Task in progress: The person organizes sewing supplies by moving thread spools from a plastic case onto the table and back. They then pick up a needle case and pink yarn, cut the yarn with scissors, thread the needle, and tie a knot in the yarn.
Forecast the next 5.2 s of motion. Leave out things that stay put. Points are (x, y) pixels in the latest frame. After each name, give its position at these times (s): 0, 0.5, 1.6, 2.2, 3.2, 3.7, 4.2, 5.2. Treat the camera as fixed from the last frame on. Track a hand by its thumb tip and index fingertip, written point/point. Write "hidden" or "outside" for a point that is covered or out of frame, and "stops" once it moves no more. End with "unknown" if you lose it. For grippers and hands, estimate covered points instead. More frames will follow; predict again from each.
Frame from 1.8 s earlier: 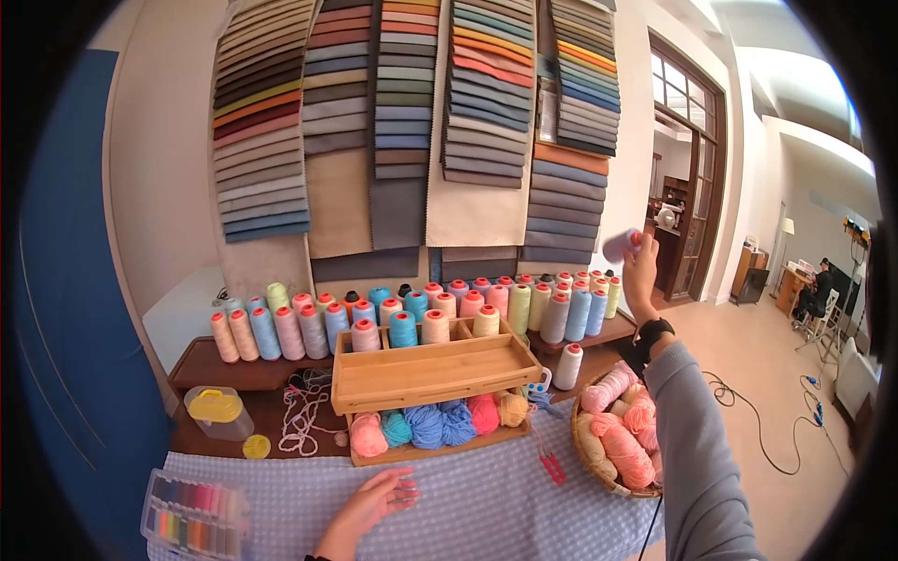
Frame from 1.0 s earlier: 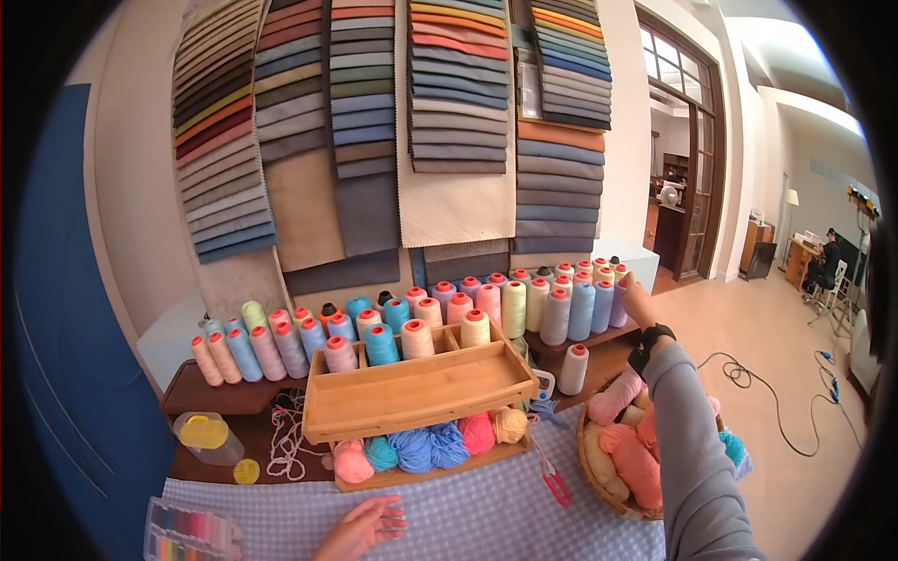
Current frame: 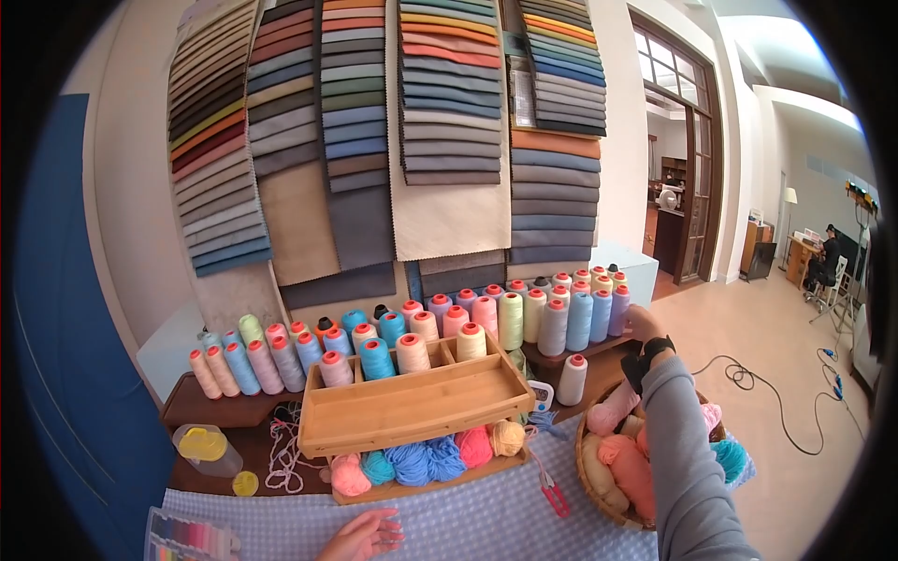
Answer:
pale yellow thread spool: (470, 342) (470, 342) (470, 342) (470, 342) (470, 342) (470, 342) (633, 257) (631, 297)
left hand: (375, 518)/(390, 514) (375, 518)/(390, 514) (374, 519)/(390, 516) (375, 522)/(389, 517) (382, 532)/(394, 516) stops
right hand: (622, 317)/(618, 313) (618, 319)/(613, 315) (632, 290)/(631, 293) (631, 283)/(621, 295) (536, 257)/(530, 253) (482, 331)/(466, 322) (642, 240)/(637, 222) (638, 287)/(634, 274)

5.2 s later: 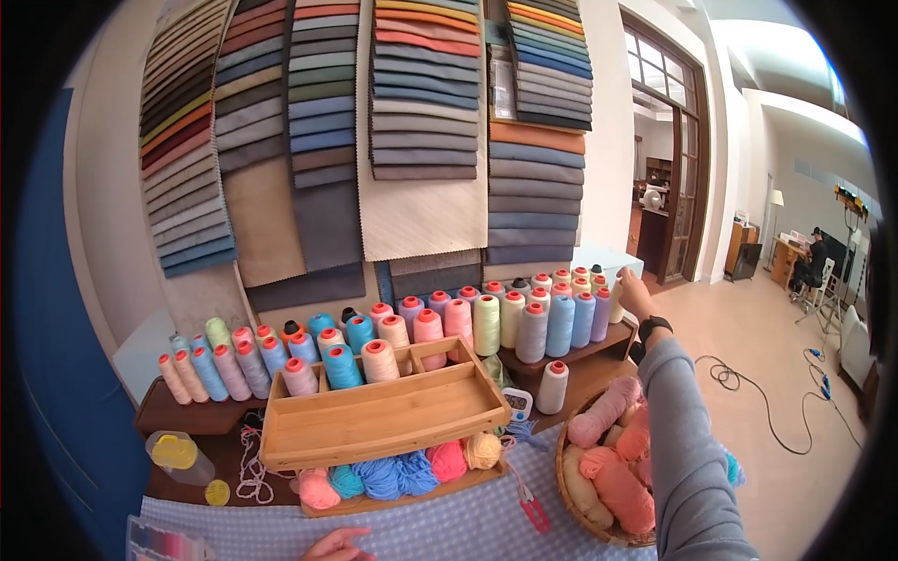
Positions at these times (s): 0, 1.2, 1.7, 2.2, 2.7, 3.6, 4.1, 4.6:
pale yellow thread spool: (616, 300) (620, 318) stops
left hand: (355, 549)/(363, 533) (353, 550)/(361, 535) (354, 555)/(364, 535) (346, 553)/(349, 522) (346, 547)/(344, 513) outside/(369, 518) outside/(367, 516) (312, 530)/(324, 500)
right hand: (623, 289)/(619, 275) (624, 288)/(613, 274) (582, 317)/(576, 302) outside (404, 535)/(383, 532) outside/(371, 544) outside/(371, 543) outside/(355, 554)

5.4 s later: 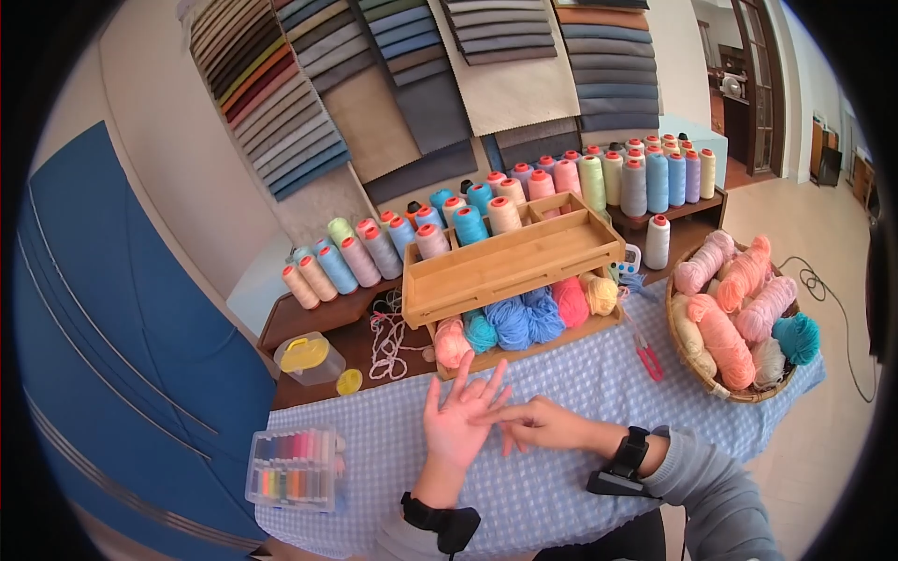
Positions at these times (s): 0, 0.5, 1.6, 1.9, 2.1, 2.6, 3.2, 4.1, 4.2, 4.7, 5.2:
left hand: (434, 378)/(471, 352) (426, 379)/(456, 351) stops
right hand: (510, 432)/(477, 404) (481, 425)/(465, 410) (483, 441)/(450, 412) stops

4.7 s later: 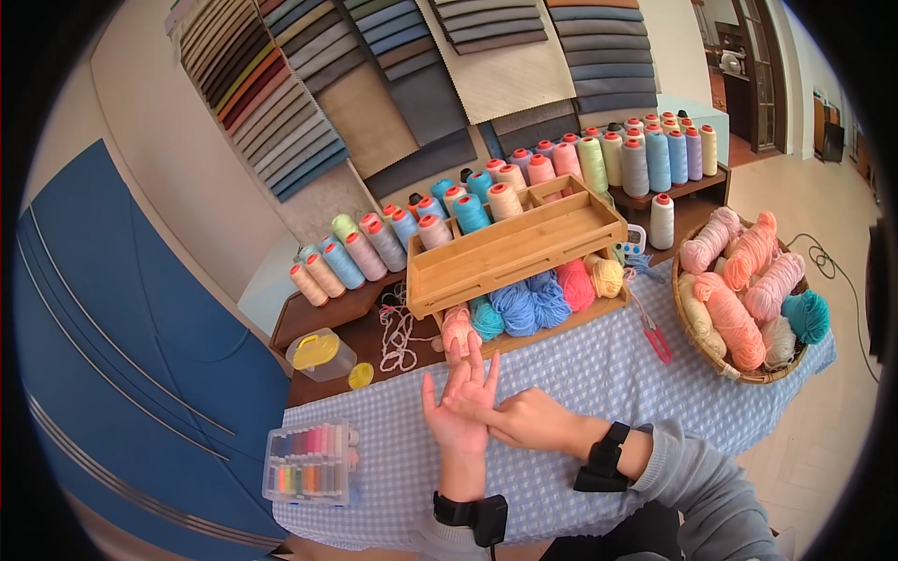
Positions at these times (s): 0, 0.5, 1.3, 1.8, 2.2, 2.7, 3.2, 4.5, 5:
pale pink thread spool: (434, 231) (434, 231) (434, 231) (434, 231) (434, 231) (434, 231) (434, 231) (403, 229) (340, 297)
left hand: (427, 372)/(457, 339) (428, 373)/(460, 339) (430, 373)/(460, 340) (430, 374)/(460, 339) (437, 372)/(451, 343) (488, 370)/(493, 341) (442, 300)/(419, 273) (381, 237)/(366, 222) (332, 295)/(321, 279)
right hand: (492, 428)/(454, 402) (492, 429)/(454, 401) (495, 428)/(455, 399) (495, 428)/(457, 401) (498, 404)/(476, 397) (495, 399)/(499, 395) (496, 400)/(491, 402) stops

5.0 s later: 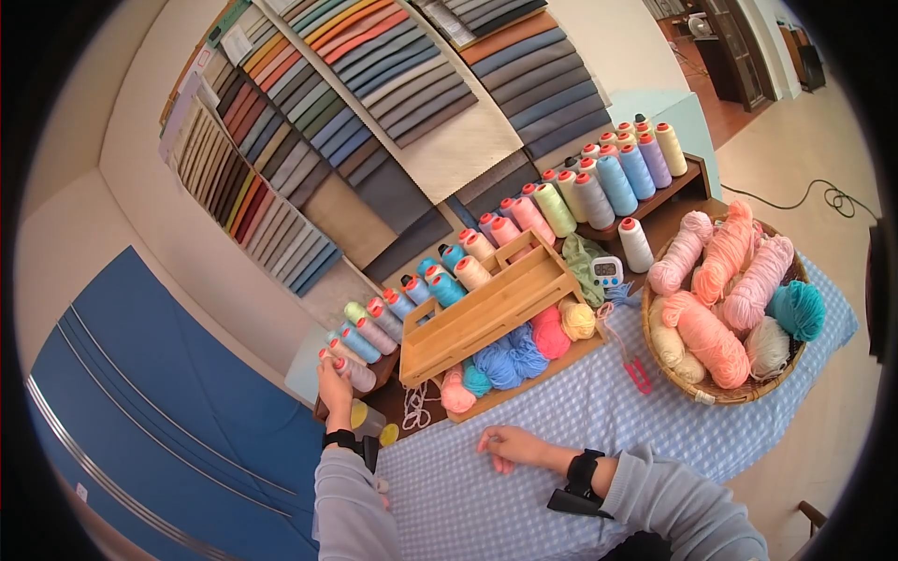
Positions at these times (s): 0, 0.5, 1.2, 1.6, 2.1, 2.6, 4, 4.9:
pale pink thread spool: (355, 374) (353, 372) (356, 369) (359, 360) stops
turquoise thread spool: (446, 289) (446, 289) (446, 289) (446, 289) (446, 289) (446, 289) hidden (329, 396)
peach thread spool: (471, 273) (471, 273) (471, 273) (471, 273) (471, 273) (471, 273) (466, 279) (333, 377)
left hand: (348, 374)/(337, 362) (352, 374)/(328, 356) (394, 381)/(384, 386) (393, 375)/(397, 382) (389, 386)/(389, 388) (429, 299)/(419, 279) (460, 285)/(447, 271) (323, 380)/(313, 369)

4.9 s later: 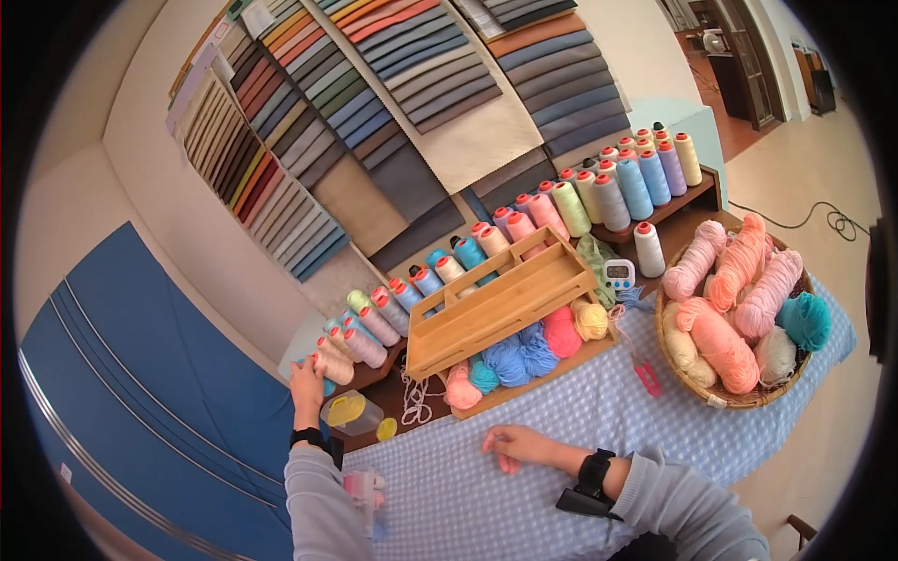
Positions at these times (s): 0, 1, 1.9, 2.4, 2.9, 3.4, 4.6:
turquoise thread spool: (327, 386) (337, 371) stops
left hand: (322, 368)/(313, 357) (330, 360)/(312, 339) (478, 411)/(476, 401) (502, 407)/(513, 400) stops
right hand: (496, 447)/(485, 451) (494, 447)/(486, 452) (498, 427)/(492, 432) (503, 415)/(500, 427) (509, 405)/(498, 425) (509, 398)/(494, 418) (512, 393)/(495, 410)

